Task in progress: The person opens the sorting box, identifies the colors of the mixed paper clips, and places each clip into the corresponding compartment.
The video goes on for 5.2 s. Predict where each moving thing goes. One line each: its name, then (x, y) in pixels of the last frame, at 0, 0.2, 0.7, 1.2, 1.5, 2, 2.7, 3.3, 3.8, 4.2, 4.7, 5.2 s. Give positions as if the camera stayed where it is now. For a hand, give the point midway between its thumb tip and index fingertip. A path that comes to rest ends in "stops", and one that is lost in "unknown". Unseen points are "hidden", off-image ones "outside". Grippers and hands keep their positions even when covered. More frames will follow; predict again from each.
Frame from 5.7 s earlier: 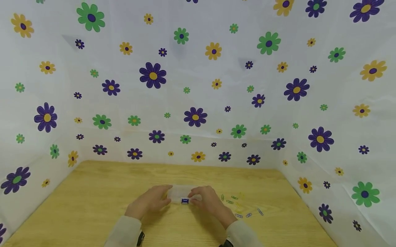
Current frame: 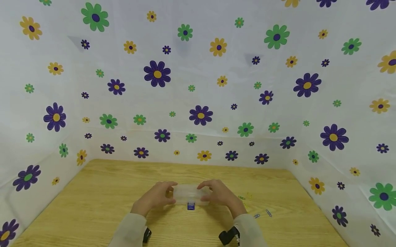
right hand: (200, 192) (200, 189) (201, 178) (201, 175) (202, 173) (203, 171) (202, 173) (199, 177) (200, 177) (207, 175) (220, 179) (228, 188)

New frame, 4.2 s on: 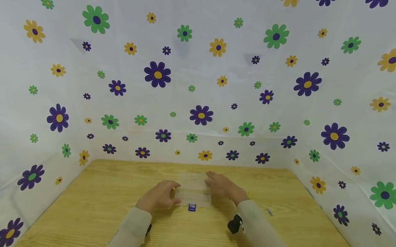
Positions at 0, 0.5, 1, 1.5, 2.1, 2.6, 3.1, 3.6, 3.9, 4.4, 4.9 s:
green paper clip: hidden (230, 196) (230, 196) (230, 196) (230, 197) (230, 196) (230, 197) (230, 198) (230, 197) (224, 190) (219, 189)
right hand: (207, 175) (221, 178) (228, 188) (230, 194) (230, 195) (230, 195) (231, 195) (231, 196) (231, 195) (227, 190) (221, 188)

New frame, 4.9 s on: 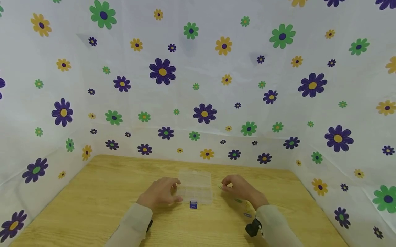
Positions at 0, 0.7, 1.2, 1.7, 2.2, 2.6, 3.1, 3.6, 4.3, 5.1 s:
green paper clip: (221, 187) (212, 186) (205, 187) (201, 188) (198, 190) (197, 193) (198, 198) stops
right hand: (223, 186) (215, 184) (209, 185) (205, 186) (202, 189) (201, 192) (203, 190) (217, 187) (234, 191) (238, 198)

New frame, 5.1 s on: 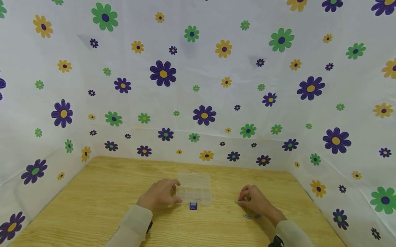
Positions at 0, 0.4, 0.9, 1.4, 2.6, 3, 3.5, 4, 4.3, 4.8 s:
green paper clip: (238, 202) (238, 203) (229, 193) (221, 191) (207, 192) (203, 194) (199, 196) (197, 196) (197, 197) (199, 199)
right hand: (238, 200) (237, 199) (229, 192) (223, 190) (211, 189) (206, 191) (202, 193) stops

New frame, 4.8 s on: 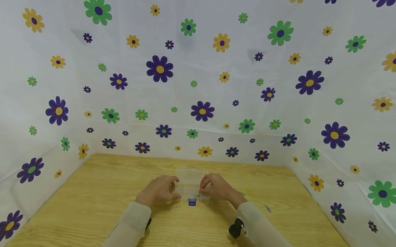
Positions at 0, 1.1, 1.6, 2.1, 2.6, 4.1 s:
right hand: (201, 189) (234, 186) (243, 191) (243, 192) (243, 192) (237, 189)

